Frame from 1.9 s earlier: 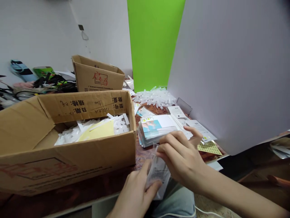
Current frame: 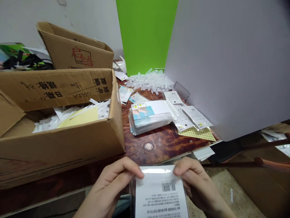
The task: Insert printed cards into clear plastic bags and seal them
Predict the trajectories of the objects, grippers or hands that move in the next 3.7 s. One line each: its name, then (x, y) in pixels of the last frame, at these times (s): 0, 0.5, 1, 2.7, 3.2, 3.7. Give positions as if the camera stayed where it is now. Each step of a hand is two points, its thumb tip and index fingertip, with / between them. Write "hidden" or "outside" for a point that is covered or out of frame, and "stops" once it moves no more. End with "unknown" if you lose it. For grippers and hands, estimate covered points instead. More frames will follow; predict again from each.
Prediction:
printed card in clear plastic bag: (160, 197) (159, 202) (157, 203) (159, 200) (159, 201) (154, 202)
right hand: (181, 170)/(177, 173) (179, 182)/(191, 208) (176, 181)/(189, 203) (162, 184)/(167, 184) (159, 180)/(167, 188) (156, 179)/(162, 190)

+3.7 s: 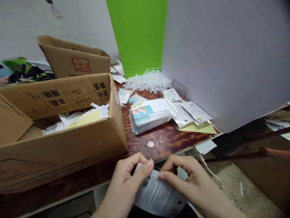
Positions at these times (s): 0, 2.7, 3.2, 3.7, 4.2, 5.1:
printed card in clear plastic bag: (158, 193) hidden hidden outside hidden hidden

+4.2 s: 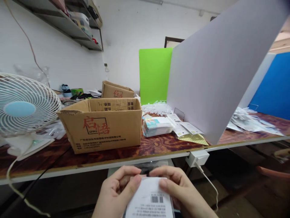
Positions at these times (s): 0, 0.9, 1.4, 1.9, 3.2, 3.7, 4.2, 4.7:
printed card in clear plastic bag: (150, 202) outside outside outside outside outside outside (140, 199)
left hand: (146, 175)/(141, 176) (135, 188)/(139, 180) (137, 188)/(140, 183) (135, 194)/(137, 186) unknown
right hand: (161, 180)/(151, 174) (168, 181)/(171, 167) (158, 194)/(146, 193) (158, 193)/(147, 181) (173, 202)/outside (172, 203)/(185, 215) (180, 188)/(183, 206) (157, 170)/(156, 161)

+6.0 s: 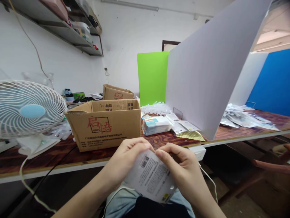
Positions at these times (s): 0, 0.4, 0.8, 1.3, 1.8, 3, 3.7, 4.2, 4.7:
printed card in clear plastic bag: (152, 176) (156, 167) (153, 170) (154, 167) (158, 162) (158, 166) (181, 117) (174, 114) (174, 114)
printed card in clear plastic bag: hidden hidden hidden hidden hidden hidden (148, 115) (147, 115) (164, 107)
left hand: (152, 144)/(152, 157) (153, 155)/(155, 154) (139, 164)/(144, 149) (145, 153)/(138, 149) (137, 164)/(132, 148) (145, 152)/(146, 166) unknown
right hand: (157, 151)/(156, 161) (160, 148)/(160, 158) (159, 148)/(159, 156) (162, 150)/(161, 153) (168, 145)/(167, 148) (155, 149)/(166, 133) (175, 103)/(179, 102) (146, 114)/(147, 113) (162, 107)/(162, 105)

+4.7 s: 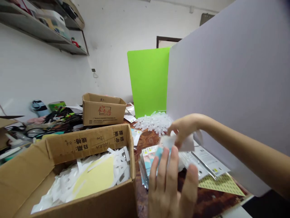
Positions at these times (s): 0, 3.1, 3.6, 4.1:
printed card in clear plastic bag: (176, 144) outside outside outside
right hand: (172, 143)/(170, 136) outside/(171, 198) outside outside/(162, 199)

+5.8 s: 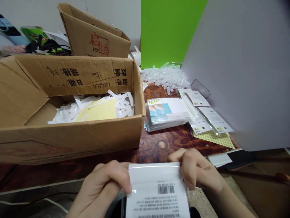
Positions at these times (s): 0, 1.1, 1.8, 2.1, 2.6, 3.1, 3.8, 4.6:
printed card in clear plastic bag: (157, 194) (155, 194) (151, 172) (147, 173) (158, 193) (161, 189) (157, 185) (156, 165)
left hand: (123, 175)/(127, 196) (122, 169)/(124, 189) (130, 158)/(118, 188) (128, 157)/(111, 181) (162, 169)/(157, 163) (161, 150)/(147, 170) (159, 154)/(155, 167) (150, 186)/(143, 153)
right hand: (180, 172)/(197, 194) (176, 170)/(192, 187) (169, 140)/(172, 132) (168, 154)/(167, 161) (166, 162)/(169, 176) (166, 162)/(170, 177) (166, 161)/(168, 175) (177, 146)/(175, 157)

